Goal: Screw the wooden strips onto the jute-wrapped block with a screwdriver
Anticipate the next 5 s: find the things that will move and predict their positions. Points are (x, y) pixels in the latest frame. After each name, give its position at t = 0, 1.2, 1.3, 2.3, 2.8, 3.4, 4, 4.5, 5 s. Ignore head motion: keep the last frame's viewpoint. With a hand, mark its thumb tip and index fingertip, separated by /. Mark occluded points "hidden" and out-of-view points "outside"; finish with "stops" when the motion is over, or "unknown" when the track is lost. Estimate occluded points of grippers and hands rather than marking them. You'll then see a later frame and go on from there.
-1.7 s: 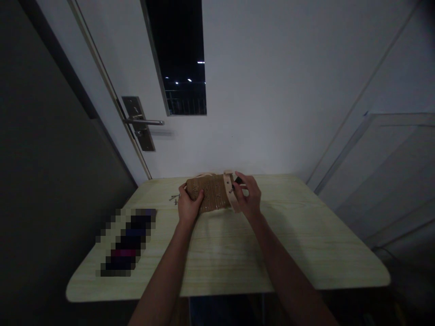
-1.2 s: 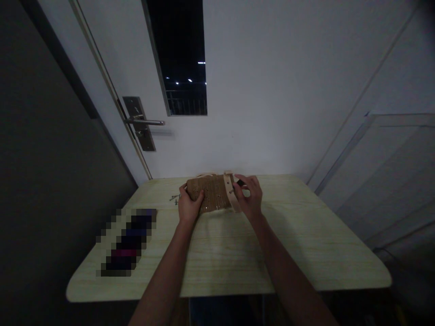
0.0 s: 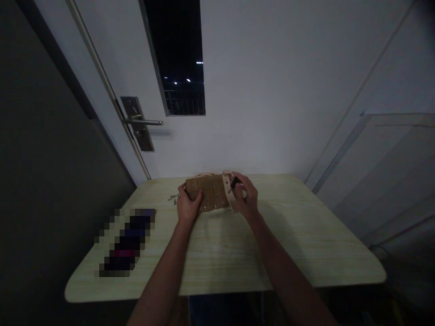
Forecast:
left hand: (201, 191)/(187, 183) (201, 191)/(187, 183) (201, 191)/(187, 183) (201, 191)/(188, 183) (202, 193)/(191, 185) (202, 194)/(193, 189) (223, 206)/(228, 200) stops
right hand: (237, 184)/(232, 175) (235, 183)/(233, 174) (238, 184)/(233, 174) (235, 185)/(232, 173) (234, 183)/(232, 173) (233, 184)/(228, 172) (231, 184)/(231, 172) (232, 182)/(229, 172) (226, 184)/(225, 174)

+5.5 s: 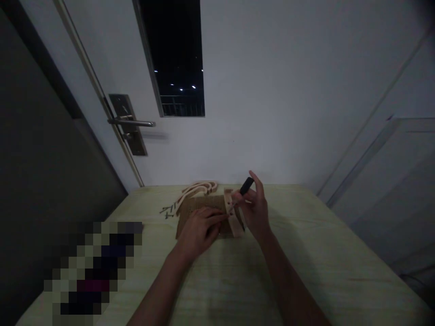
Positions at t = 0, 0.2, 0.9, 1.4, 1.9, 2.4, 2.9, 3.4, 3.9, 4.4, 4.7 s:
small black-handled screwdriver: (244, 189) (244, 189) (250, 189) (246, 194) (242, 200) (241, 199) (239, 200) (236, 202) (234, 196) (237, 194) (235, 197)
left hand: (220, 225)/(231, 218) (222, 227)/(229, 219) (212, 243)/(207, 195) (214, 245)/(208, 199) stops
right hand: (236, 194)/(249, 173) (243, 191)/(244, 181) (242, 193)/(242, 184) (239, 194)/(238, 195) (236, 203)/(237, 190) (238, 201)/(233, 194) (239, 199)/(230, 189) (241, 196)/(229, 185) (230, 194)/(224, 187) (233, 193)/(230, 190) (232, 198)/(235, 192)

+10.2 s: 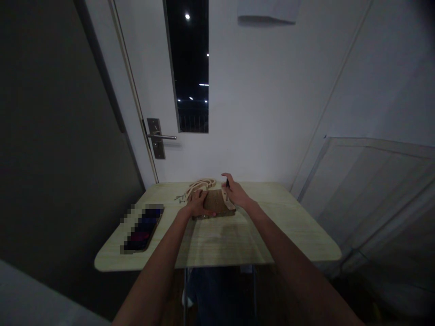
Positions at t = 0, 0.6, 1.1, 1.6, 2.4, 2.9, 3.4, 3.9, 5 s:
right hand: (227, 185)/(221, 176) (228, 192)/(224, 175) (228, 191)/(223, 177) (225, 190)/(222, 175) (225, 190)/(223, 176) (223, 192)/(225, 175) (224, 193)/(223, 190) (226, 191)/(226, 186) (229, 185)/(227, 182)

